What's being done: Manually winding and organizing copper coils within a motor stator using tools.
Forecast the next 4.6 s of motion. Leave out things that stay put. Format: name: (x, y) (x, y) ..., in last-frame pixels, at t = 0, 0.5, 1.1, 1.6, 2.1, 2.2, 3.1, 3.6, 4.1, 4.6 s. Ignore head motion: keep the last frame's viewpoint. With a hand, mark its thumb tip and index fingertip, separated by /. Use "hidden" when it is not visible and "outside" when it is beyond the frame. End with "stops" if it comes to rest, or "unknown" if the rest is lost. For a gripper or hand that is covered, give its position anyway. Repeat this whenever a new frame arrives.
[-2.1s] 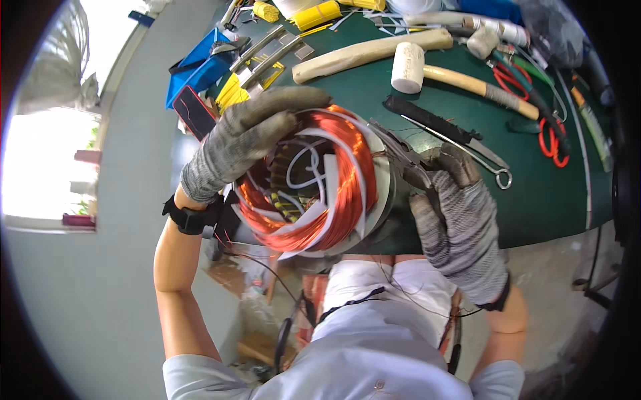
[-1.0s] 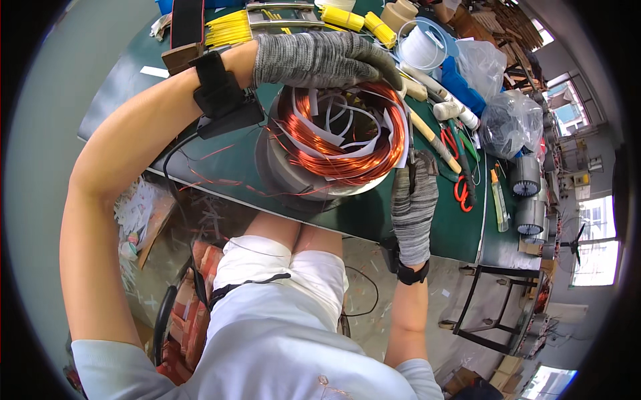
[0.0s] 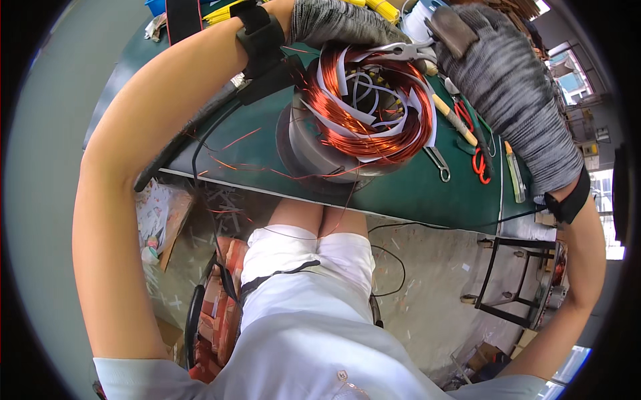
black-handled pliers: (416, 51) (430, 50) (447, 71) (468, 147) (464, 148) (448, 141) (446, 154) (437, 157) (549, 135) (386, 44)
left hand: (383, 55)/(399, 61) (386, 58)/(402, 62) (381, 64)/(393, 63) (403, 63)/(398, 50) (390, 55)/(415, 53) (391, 57)/(413, 55) (391, 57)/(400, 51) (397, 60)/(419, 62) (372, 45)/(380, 50) (359, 42)/(392, 46)
right hand: (430, 59)/(428, 39) (495, 161)/(493, 135) (465, 101)/(462, 77) (453, 166)/(454, 157) (461, 162)/(458, 155) (441, 151)/(441, 140) (435, 164)/(438, 152) (420, 144)/(424, 126) (526, 146)/(528, 128) (403, 38)/(398, 20)

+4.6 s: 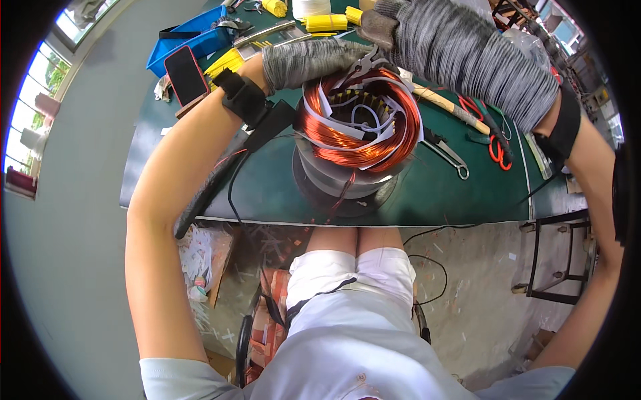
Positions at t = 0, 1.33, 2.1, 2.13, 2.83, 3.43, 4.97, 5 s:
black-handled pliers: (369, 62) (432, 126) (472, 147) stops
red-handled scissors: (471, 108) (471, 108) (471, 108) (471, 108) (471, 108) (468, 105) (429, 152) (430, 150)
left hand: (340, 71)/(371, 64) (353, 69)/(373, 70) (357, 142)/(344, 131) (357, 140)/(341, 135) (352, 177)/(349, 125) (395, 163)/(379, 127) (350, 86)/(362, 66) (348, 87)/(362, 67)
right hand: (380, 52)/(370, 36) (422, 132)/(422, 107) (441, 169)/(442, 157) (441, 167)/(441, 157) (511, 151)/(513, 142) (466, 108)/(465, 102) (423, 158)/(427, 120) (425, 156)/(426, 120)

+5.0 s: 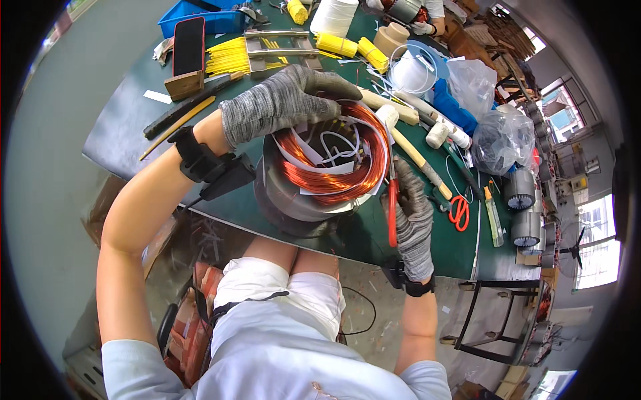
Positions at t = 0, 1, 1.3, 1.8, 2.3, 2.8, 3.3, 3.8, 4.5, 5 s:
motor stator with copper coils: (325, 158) (328, 149) (328, 148) (327, 147) (337, 147) (326, 155) (311, 154) (311, 154) (312, 153) (322, 150)
red-handled scissors: (393, 195) (423, 151) (438, 129) (409, 118) (400, 224) (411, 214) (415, 213) (417, 213) (419, 213) (424, 234)
left hand: (335, 114)/(355, 99) (371, 196)/(391, 173) (373, 197)/(394, 171) (372, 194)/(390, 168) (347, 217)/(375, 191) (361, 107)/(366, 117) (252, 127)/(262, 92) (196, 225)/(206, 219) (326, 211)/(340, 177) (346, 202)/(363, 171)
right hand: (386, 198)/(397, 166) (432, 167)/(407, 138) (445, 146)/(417, 126) (399, 134)/(371, 117) (394, 227)/(399, 207) (404, 214)/(413, 196) (406, 214)/(416, 196) (408, 213)/(417, 196) (412, 212)/(420, 196) (415, 233)/(432, 213)

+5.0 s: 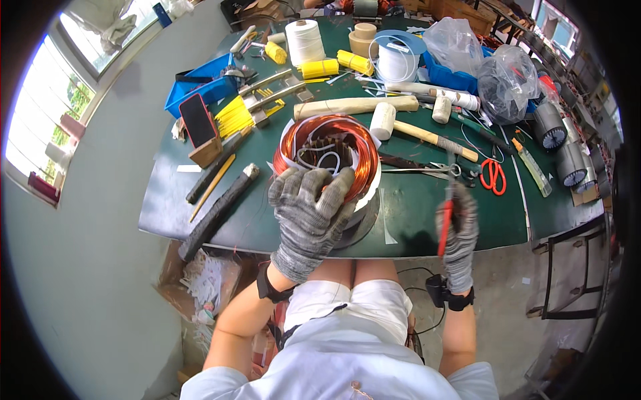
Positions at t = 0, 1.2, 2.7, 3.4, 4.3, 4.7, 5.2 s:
motor stator with copper coils: (329, 168) (331, 175) (337, 168) (331, 173) (332, 188) (320, 170) (322, 172)
red-handled scissors: (447, 212) (404, 170) (397, 123) (408, 199) (414, 172) (416, 144) (411, 123)
left hand: (351, 206)/(351, 175) (343, 125)/(356, 108) (376, 198)/(388, 175) (323, 125)/(333, 120) (362, 129)/(362, 104) (379, 195)/(384, 169) (376, 199)/(389, 173)
right hand: (441, 214)/(455, 188) (401, 177)/(395, 149) (396, 129)/(371, 122) (398, 203)/(402, 173) (422, 175)/(399, 143) (425, 146)/(389, 129) (422, 123)/(385, 117)

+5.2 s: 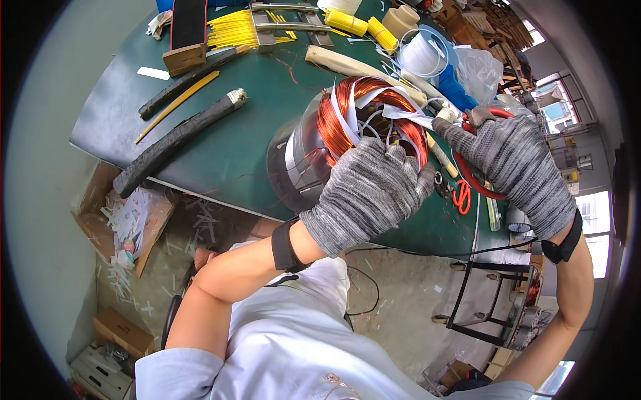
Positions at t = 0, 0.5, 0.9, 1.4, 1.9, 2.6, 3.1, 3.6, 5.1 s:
motor stator with copper coils: (359, 138) (362, 137) (362, 137) (366, 148) (358, 146) (356, 138) (353, 139) (358, 139) (362, 158)
red-handled scissors: (461, 135) (454, 145) (440, 137) (424, 183) (420, 179) (446, 165) (447, 148) (437, 166) (422, 241)
white insulation paper scraps: hidden hidden hidden hidden (414, 216) (414, 216) (414, 216) (414, 216) (408, 172)
left hand: (397, 188)/(418, 168) (400, 185)/(417, 167) (398, 185)/(413, 167) (380, 93)/(381, 84) (381, 98)/(391, 89) (393, 190)/(413, 165) (397, 192)/(416, 166) (392, 189)/(415, 164) (386, 147)/(406, 137)
right hand: (469, 141)/(440, 116) (464, 154)/(439, 124) (444, 130)/(416, 109) (414, 180)/(420, 151) (410, 174)/(416, 148) (454, 164)/(434, 138) (456, 158)/(426, 127) (442, 163)/(434, 127) (410, 240)/(428, 228)

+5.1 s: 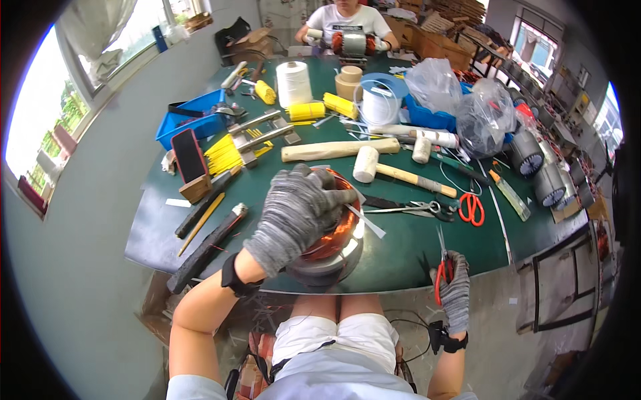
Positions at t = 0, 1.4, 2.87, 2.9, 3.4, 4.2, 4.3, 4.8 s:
motor stator with copper coils: (324, 228) (317, 232) (311, 226) (311, 226) (320, 225) (316, 223) stops
red-handled scissors: (443, 270) (407, 253) (408, 246) (409, 233) (424, 249) (381, 243) (384, 242) (392, 216)
left hand: (336, 212)/(349, 197) (341, 218)/(357, 205) (365, 261)/(372, 234) (366, 265)/(372, 238) (320, 231)/(311, 214) (322, 178)/(336, 171) (324, 177)/(337, 170) (333, 172)/(350, 147)
right hand: (430, 274)/(445, 256) (406, 255)/(415, 238) (407, 256)/(415, 239) (408, 255)/(417, 238) (412, 248)/(427, 223) (372, 242)/(378, 214) (374, 241)/(379, 214) (401, 221)/(379, 195)

